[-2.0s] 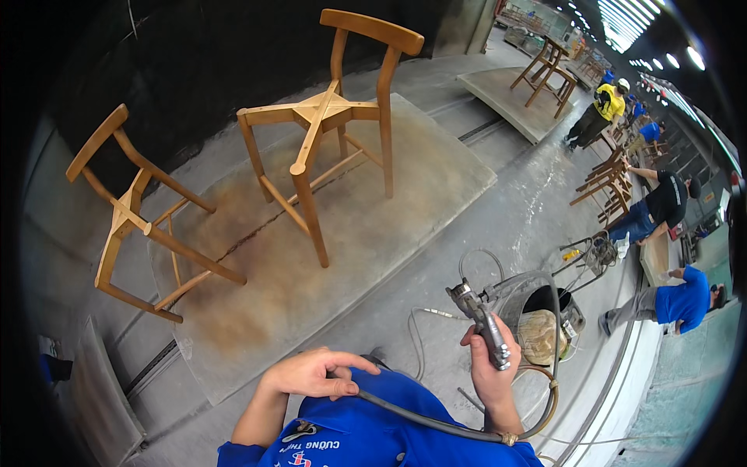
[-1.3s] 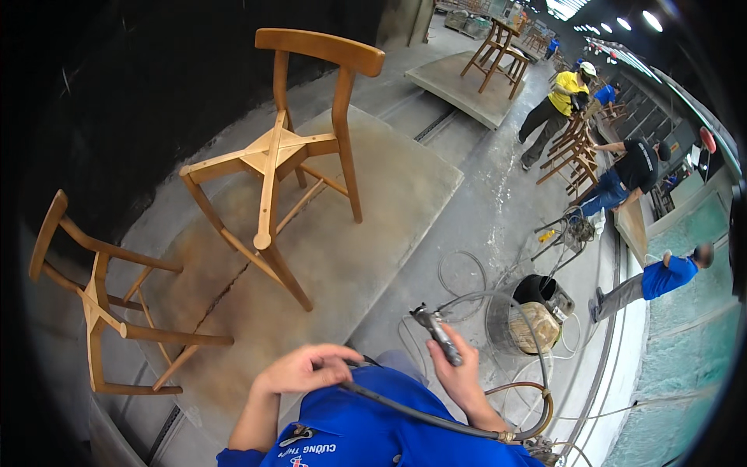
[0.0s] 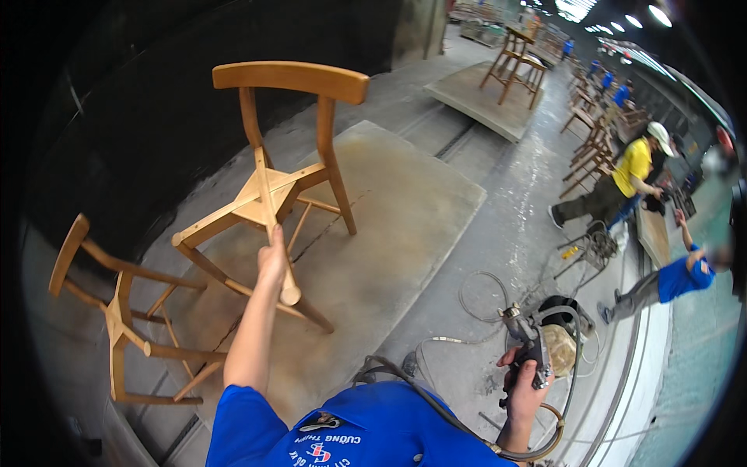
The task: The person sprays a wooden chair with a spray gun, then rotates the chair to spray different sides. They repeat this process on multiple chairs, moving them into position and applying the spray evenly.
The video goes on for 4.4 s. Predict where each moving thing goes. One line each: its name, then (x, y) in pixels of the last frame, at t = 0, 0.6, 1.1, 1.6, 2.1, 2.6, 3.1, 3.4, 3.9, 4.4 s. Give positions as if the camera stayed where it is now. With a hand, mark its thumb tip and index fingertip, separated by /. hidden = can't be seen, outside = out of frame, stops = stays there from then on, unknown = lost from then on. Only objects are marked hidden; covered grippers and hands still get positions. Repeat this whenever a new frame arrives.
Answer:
wooden chair frame: (267, 195) (269, 171) (268, 175) (268, 175) (268, 175) (268, 175) (268, 175) (269, 172) (306, 167) (335, 144)
metal spray gun with hose: (526, 341) (543, 354) (514, 332) (557, 209) (522, 194) (500, 207) (487, 186) (509, 150) (527, 133) (529, 139)
left hand: (277, 225)/(284, 251) (272, 186)/(284, 199) (306, 372)/(313, 379) (351, 369)/(349, 375) (365, 397)/(367, 405) (308, 344)/(309, 352) (284, 280)/(292, 288) (309, 202)/(318, 212) (379, 154)/(379, 161) (388, 176)/(380, 176)
right hand: (533, 357)/(515, 355) (577, 375)/(521, 370) (523, 322)/(510, 338) (587, 199)/(547, 206) (529, 193)/(524, 202) (503, 209)/(506, 218) (491, 191)/(484, 189) (534, 148)/(504, 166) (547, 144)/(521, 132) (550, 151)/(521, 142)

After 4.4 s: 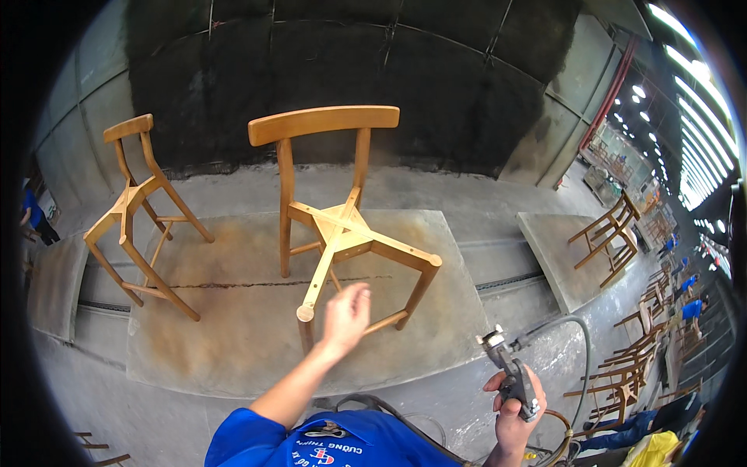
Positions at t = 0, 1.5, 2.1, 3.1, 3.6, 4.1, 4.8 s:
wooden chair frame: (342, 229) (342, 227) (339, 226) (348, 206) stops
metal spray gun with hose: (510, 370) (494, 379) (469, 385) outside outside (476, 437) (484, 434)
left hand: (365, 293)/(363, 286) (324, 285)/(302, 269) (326, 289)/(305, 273) (318, 244)/(296, 234) (266, 348)/(264, 346) (320, 408)/(333, 399) (360, 395)/(355, 394)
right hand: (510, 407)/(507, 362) (503, 423)/(489, 361) (476, 422)/(465, 376) outside outside (479, 436)/(457, 442) (487, 432)/(468, 436)

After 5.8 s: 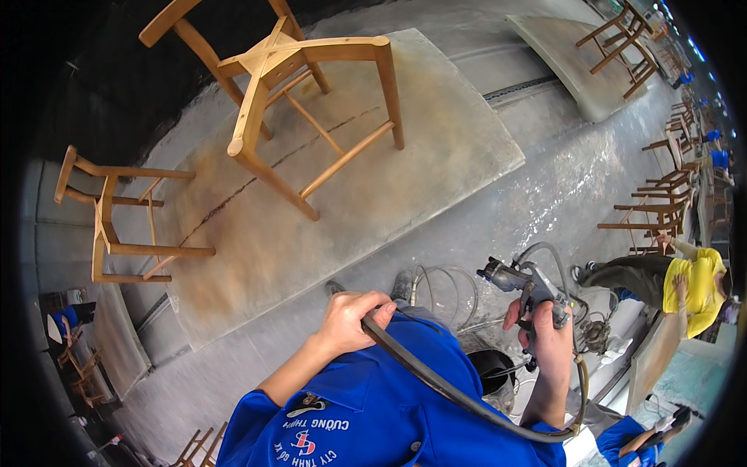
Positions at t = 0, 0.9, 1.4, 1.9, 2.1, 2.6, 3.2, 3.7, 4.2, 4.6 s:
metal spray gun with hose: (532, 290) (461, 284) (399, 199) (433, 274) (435, 291) (408, 288) (397, 297) (399, 303) (400, 309) (394, 310)
left hand: (394, 307)/(388, 305) (312, 293)/(309, 295) (273, 284)/(275, 288) (280, 291)/(285, 295) (284, 289)/(288, 292) (275, 291)/(280, 295) (266, 300)/(273, 303) (264, 298)/(269, 303) (261, 298)/(266, 302) (257, 301)/(262, 306)
right hand: (548, 300)/(526, 315) (458, 303)/(457, 298) (388, 211)/(388, 214) (421, 283)/(423, 273) (424, 294)/(423, 297) (394, 296)/(397, 295) (382, 302)/(383, 299) (386, 309)/(391, 300) (387, 315)/(398, 295) (384, 316)/(397, 290)

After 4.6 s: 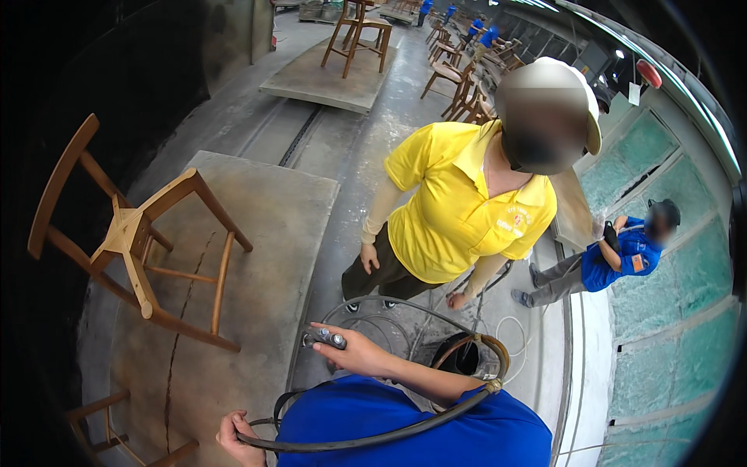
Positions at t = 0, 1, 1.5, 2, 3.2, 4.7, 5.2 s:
metal spray gun with hose: (321, 339) (320, 355) (327, 366) (324, 373) (318, 386) (321, 415) (312, 441)
left hand: (232, 413)/(241, 417) (239, 423)/(243, 420) (255, 424)/(252, 418) (263, 427)/(262, 417) (279, 445)/(272, 422) unknown
right hand: (316, 346)/(312, 327) (314, 365)/(309, 342) (318, 374)/(313, 348) (316, 383)/(310, 358) (312, 396)/(306, 372) (317, 427)/(307, 402) outside/(266, 450)

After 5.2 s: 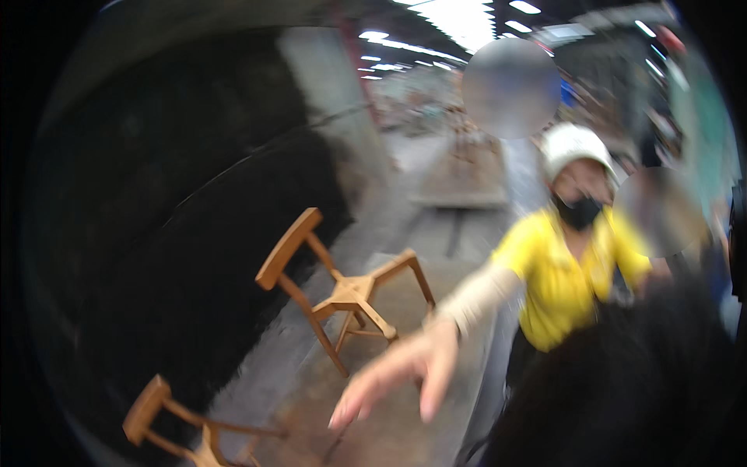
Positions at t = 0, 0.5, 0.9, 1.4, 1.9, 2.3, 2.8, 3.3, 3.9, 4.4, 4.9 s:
metal spray gun with hose: (522, 392) (515, 412) (521, 409) (518, 415) (517, 427) (516, 432) (512, 439) (507, 445) (511, 446) (498, 452) hidden
left hand: outside (190, 413)/(213, 422) (197, 410)/(216, 417) (194, 422)/(211, 428) (192, 433)/(208, 437) (193, 440)/(206, 444) (190, 450)/(203, 452) (189, 465)/(199, 466) unknown
right hand: (495, 417)/(488, 405) (524, 450)/(525, 436) (514, 462)/(519, 449) (507, 461)/(511, 450) (509, 460)/(513, 449) (509, 462)/(513, 452) (507, 466)/(511, 456) (505, 466)/(509, 458) (510, 447)/(512, 449) (495, 453)/(495, 459) outside

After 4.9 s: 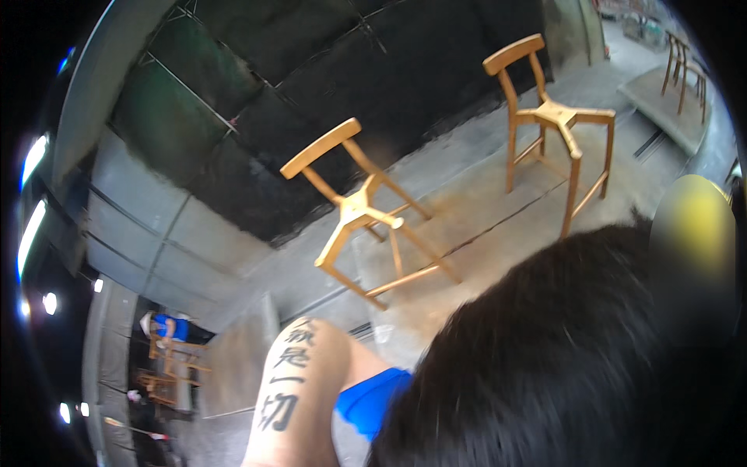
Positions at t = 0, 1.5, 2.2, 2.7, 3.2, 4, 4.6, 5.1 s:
metal spray gun with hose: hidden hidden (551, 320) (553, 321) (573, 324) (604, 359) (667, 330) (693, 287)
left hand: (174, 409)/(181, 396) (247, 373)/(240, 358) unknown
right hand: (562, 325)/(558, 318) (558, 322)/(556, 304) (545, 324)/(547, 308) (550, 323)/(552, 310) (571, 326)/(568, 323) (606, 362)/(599, 355) (672, 335)/(660, 332) (701, 284)/(687, 301)

